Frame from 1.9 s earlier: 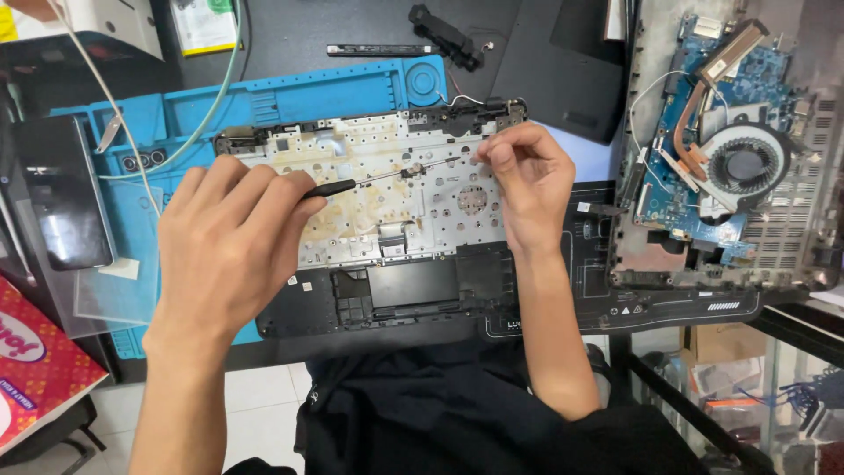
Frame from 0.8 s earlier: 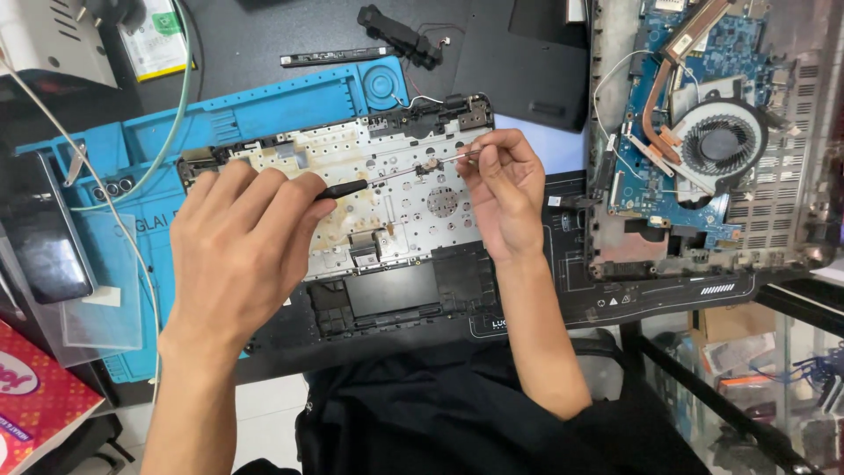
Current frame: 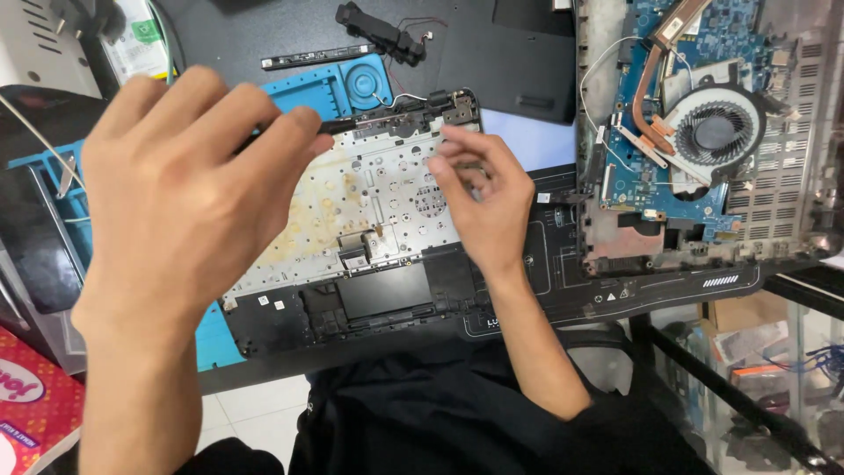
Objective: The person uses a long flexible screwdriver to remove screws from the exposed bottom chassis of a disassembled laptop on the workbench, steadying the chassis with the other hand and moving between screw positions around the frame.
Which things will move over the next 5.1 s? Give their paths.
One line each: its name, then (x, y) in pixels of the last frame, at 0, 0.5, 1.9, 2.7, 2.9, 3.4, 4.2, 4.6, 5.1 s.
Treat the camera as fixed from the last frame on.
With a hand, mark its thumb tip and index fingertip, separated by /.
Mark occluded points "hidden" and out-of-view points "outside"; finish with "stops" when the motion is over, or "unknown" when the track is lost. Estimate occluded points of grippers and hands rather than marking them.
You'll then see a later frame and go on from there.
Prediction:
black-handled precision screwdriver: (359, 123) (397, 112) hidden hidden (397, 133) (359, 167) (381, 192) (383, 194) (350, 185)
left hand: (322, 139)/(291, 131) (349, 107)/(336, 112) (442, 130)/(463, 96) (388, 108)/(401, 83) (358, 124)/(330, 115) (317, 169)/(304, 160) (345, 189)/(334, 189) (347, 192)/(334, 191) (305, 183)/(285, 189)
right hand: (433, 165)/(444, 129) (438, 171)/(439, 125) (428, 186)/(452, 151) (442, 171)/(462, 136) (436, 169)/(460, 135) (458, 165)/(447, 147) (408, 199)/(407, 166) (400, 204)/(399, 186) (448, 176)/(454, 163)

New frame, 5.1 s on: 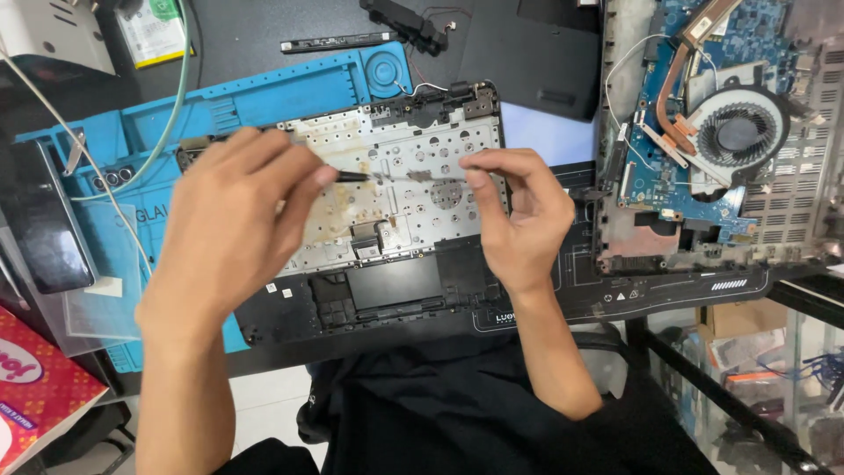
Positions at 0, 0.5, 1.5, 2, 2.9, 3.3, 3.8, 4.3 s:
black-handled precision screwdriver: (373, 177) (371, 159) (399, 134) (398, 139) (422, 137) (456, 95) hidden hidden
left hand: (328, 173)/(308, 179) (327, 156)/(300, 166) (371, 125)/(330, 139) (371, 136)/(330, 148) (383, 145)/(378, 143) (408, 100)/(416, 91) (459, 116)/(443, 60) (450, 101)/(451, 92)
right hand: (472, 172)/(479, 159) (465, 158)/(480, 148) (469, 146)/(484, 137) (468, 147)/(483, 140) (468, 147)/(480, 138) (469, 149)/(482, 117) (472, 148)/(484, 113) (478, 159)/(480, 145)

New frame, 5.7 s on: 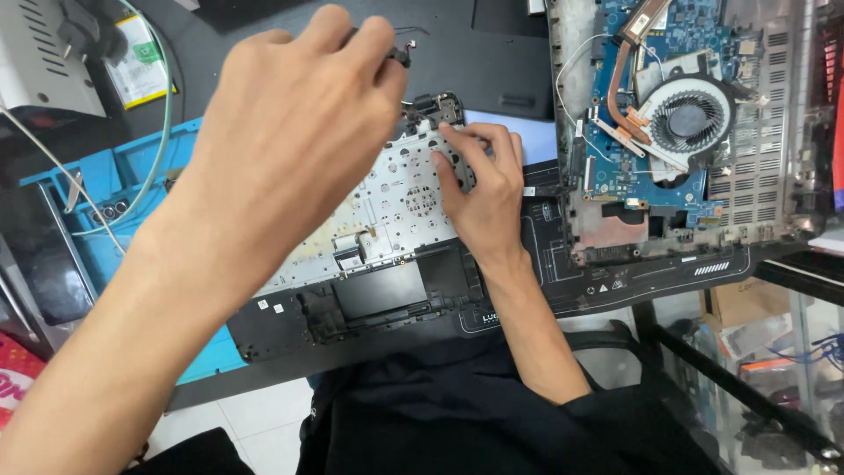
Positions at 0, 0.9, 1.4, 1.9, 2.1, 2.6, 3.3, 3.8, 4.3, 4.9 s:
black-handled precision screwdriver: hidden (294, 203) (313, 215) (314, 216) (315, 216) (318, 215) (308, 213) (314, 199) (331, 177) (380, 103)
left hand: (353, 107)/(356, 89) (245, 214)/(235, 222) (268, 220)/(253, 234) (268, 218)/(255, 234) (270, 221)/(255, 233) (279, 224)/(261, 234) (267, 221)/(248, 233) (260, 208)/(243, 217) (291, 186)/(269, 176) (369, 121)/(344, 111)
right hand: (438, 156)/(445, 125) (411, 188)/(411, 185) (370, 203)/(371, 195) (369, 218)/(366, 202) (371, 215)/(367, 201) (366, 217)/(365, 205) (398, 187)/(398, 178) (419, 181)/(426, 168) (421, 180)/(428, 166) (425, 168)/(430, 132)

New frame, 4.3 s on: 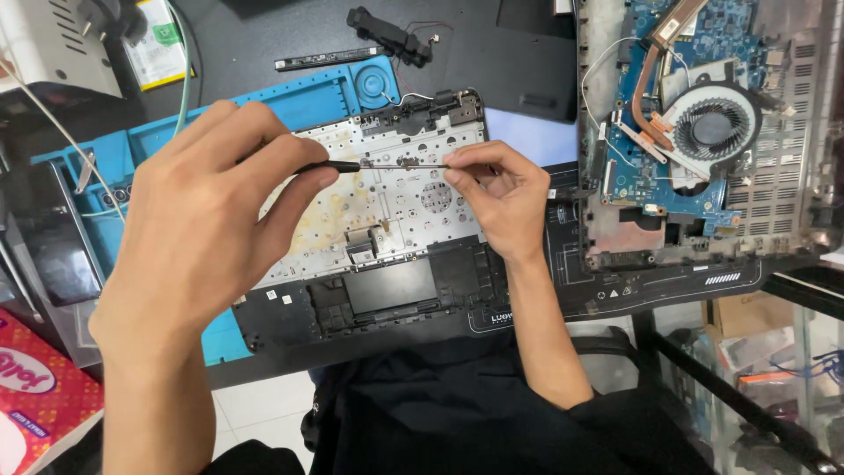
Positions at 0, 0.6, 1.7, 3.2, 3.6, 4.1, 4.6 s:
black-handled precision screwdriver: (364, 166) (429, 93) hidden hidden hidden hidden (411, 127)
left hand: (333, 172)/(313, 161) (416, 111)/(392, 99) (470, 91)/(423, 72) (419, 95)/(441, 95) (422, 105)/(464, 76) (413, 107)/(435, 98) (382, 129)/(351, 123)
right hand: (447, 175)/(455, 161) (451, 162)/(460, 127) (453, 167)/(461, 143) (448, 178)/(461, 157) (453, 175)/(465, 148) (457, 169)/(466, 148) (436, 177)/(474, 124)

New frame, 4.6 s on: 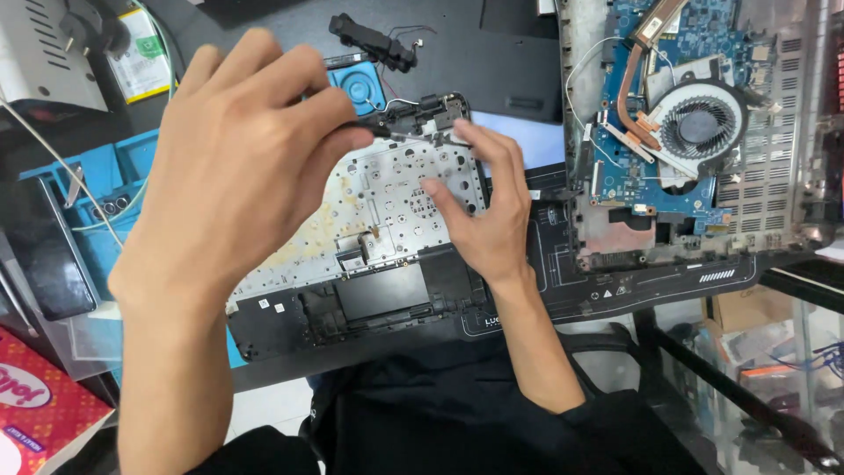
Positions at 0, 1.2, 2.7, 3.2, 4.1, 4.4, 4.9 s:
black-handled precision screwdriver: (392, 133) (357, 202) (340, 194) (341, 194) (404, 92) (418, 92) (437, 93)
left hand: (364, 136)/(332, 131) (319, 209)/(302, 194) (295, 208)/(270, 202) (300, 204)/(279, 197) (401, 99)/(346, 100) (413, 97)/(367, 90) (386, 88)/(391, 86)
right hand: (424, 181)/(460, 128) (420, 213)/(419, 194) (443, 187)/(453, 172) (433, 188)/(447, 176) (436, 171)/(444, 131) (436, 171)/(445, 129) (450, 157)/(478, 125)

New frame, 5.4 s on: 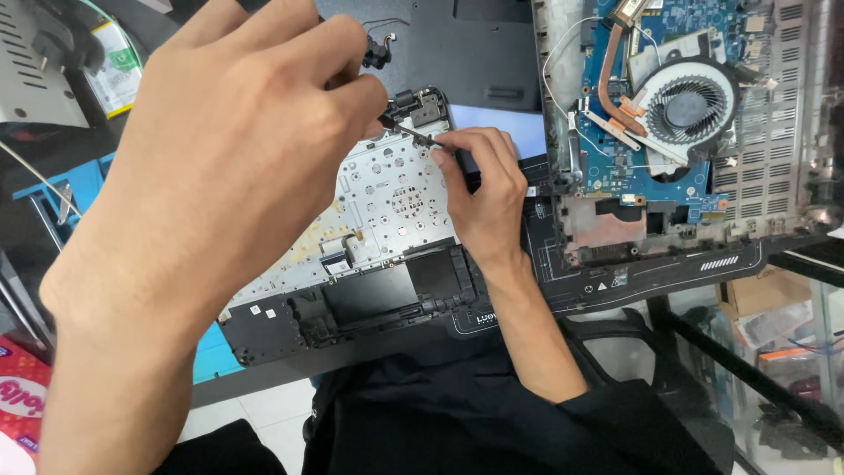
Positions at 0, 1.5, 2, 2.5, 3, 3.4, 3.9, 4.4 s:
black-handled precision screwdriver: (389, 123) (393, 85) hidden hidden hidden hidden hidden (331, 172)
left hand: (329, 125)/(335, 127) (353, 94)/(356, 82) (384, 87)/(387, 94) (386, 79)/(396, 91) (389, 87)/(391, 96) (349, 97)/(364, 108) (345, 73)/(340, 65) (286, 173)/(253, 175)
right hand: (439, 153)/(447, 140) (430, 163)/(433, 120) (437, 168)/(438, 137) (438, 172)/(440, 136) (440, 166)/(441, 134) (438, 168)/(439, 136) (436, 166)/(442, 122) (423, 173)/(428, 162)

